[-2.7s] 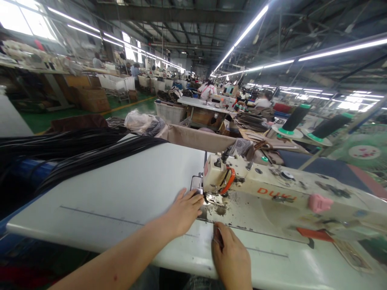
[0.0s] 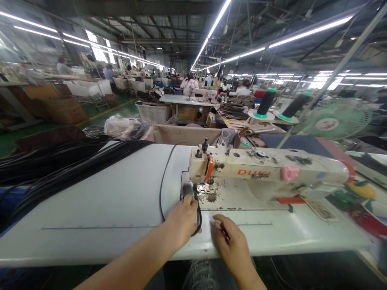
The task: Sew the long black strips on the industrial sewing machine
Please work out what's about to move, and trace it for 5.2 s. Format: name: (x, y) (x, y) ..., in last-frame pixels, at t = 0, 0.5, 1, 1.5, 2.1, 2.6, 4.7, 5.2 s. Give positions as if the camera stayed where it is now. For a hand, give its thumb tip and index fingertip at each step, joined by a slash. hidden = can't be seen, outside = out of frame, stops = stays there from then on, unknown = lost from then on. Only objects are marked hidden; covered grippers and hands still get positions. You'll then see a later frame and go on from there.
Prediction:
long black strip: (161, 197) (156, 206) (192, 235) (192, 228) (192, 232) (192, 233) (195, 189) (192, 180)
small thread snips: (223, 231) outside outside hidden hidden outside hidden hidden
left hand: (196, 226)/(197, 210) (196, 219)/(198, 217) (192, 220)/(197, 213) (193, 220)/(195, 210) (194, 222)/(196, 210) (192, 221)/(196, 211) (197, 214)/(203, 206) (198, 215)/(202, 205)
right hand: (219, 226)/(213, 219) outside outside outside outside outside unknown

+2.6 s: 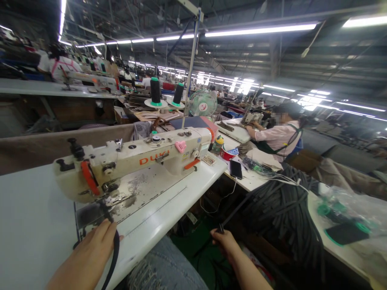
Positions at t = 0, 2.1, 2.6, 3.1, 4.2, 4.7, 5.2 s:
long black strip: (115, 251) (101, 204) (92, 196) (87, 190) (85, 170) (85, 167) (85, 165)
long black strip: (233, 214) hidden hidden (149, 215) (128, 233) (117, 234) (114, 231)
small thread snips: (220, 230) hidden hidden (162, 220) (144, 238) (133, 237) (130, 236)
left hand: (111, 240)/(116, 225) (113, 228)/(119, 215) (113, 229)/(117, 215) (115, 227)/(117, 216) (93, 205)/(97, 193) unknown

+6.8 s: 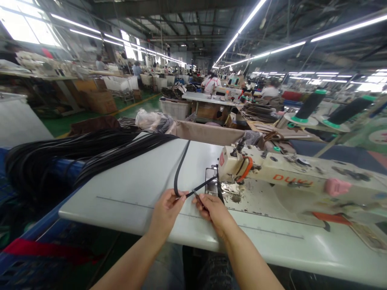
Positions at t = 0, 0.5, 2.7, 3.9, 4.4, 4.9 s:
long black strip: (220, 193) (219, 196) (220, 191) (219, 185) (219, 188) (221, 195)
small thread snips: (198, 197) (219, 211) hidden hidden hidden (221, 220)
left hand: (185, 197)/(182, 195) (173, 193)/(173, 195) (115, 175)/(122, 168) (217, 204)/(221, 199) (219, 206)/(220, 198) (217, 208)/(222, 196)
right hand: (199, 191)/(194, 202) (220, 209)/(221, 199) (224, 214)/(222, 202) unknown

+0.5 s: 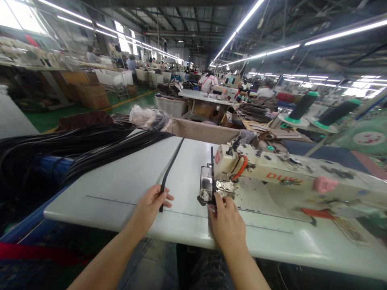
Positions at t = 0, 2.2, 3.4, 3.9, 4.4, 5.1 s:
long black strip: (213, 193) (215, 189) (214, 183) (214, 186) (215, 192) (212, 170)
small thread snips: (213, 209) hidden hidden hidden (215, 217) (218, 222)
left hand: (168, 191)/(168, 193) (107, 173)/(114, 166) (212, 201)/(216, 197) (214, 204)/(214, 195) (212, 205)/(217, 194) (211, 198)/(215, 190)

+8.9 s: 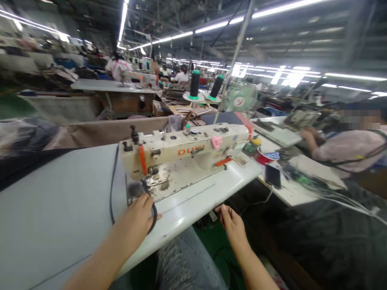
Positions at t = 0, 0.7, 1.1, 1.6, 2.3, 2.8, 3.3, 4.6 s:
long black strip: (112, 211) (151, 222) hidden hidden (150, 224) (155, 221) (160, 220) (146, 186)
long black strip: hidden hidden hidden hidden (284, 213) (249, 197) (200, 202) (181, 192)
small thread snips: (227, 210) (323, 222) hidden hidden (268, 219) (251, 210) (212, 220) (194, 197)
right hand: (223, 205)/(216, 212) (315, 218)/(323, 220) (314, 211)/(323, 216) (304, 209)/(307, 215) (271, 210)/(263, 215) (238, 206)/(238, 206) (201, 222)/(198, 210) (177, 198)/(181, 194)

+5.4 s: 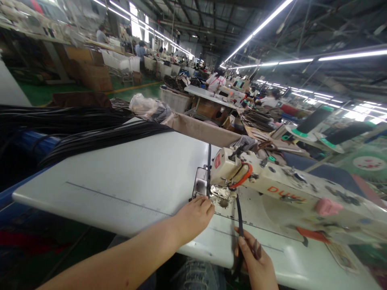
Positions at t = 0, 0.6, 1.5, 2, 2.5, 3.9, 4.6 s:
long black strip: (209, 177) (210, 164) hidden hidden (210, 155) (166, 169) (163, 161)
long black strip: (241, 230) (238, 234) (209, 225) (208, 221) (209, 219) (209, 200) (207, 199)
small thread snips: (255, 249) (248, 259) (217, 248) (216, 244) (217, 236) (183, 199) (207, 223)
left hand: (208, 212)/(211, 209) (205, 202)/(209, 197) unknown
right hand: (239, 233)/(236, 230) (237, 247)/(233, 236) (209, 238)/(208, 222) (209, 234)/(208, 220) (210, 229)/(209, 216) (185, 194)/(178, 205) (210, 223)/(210, 206)

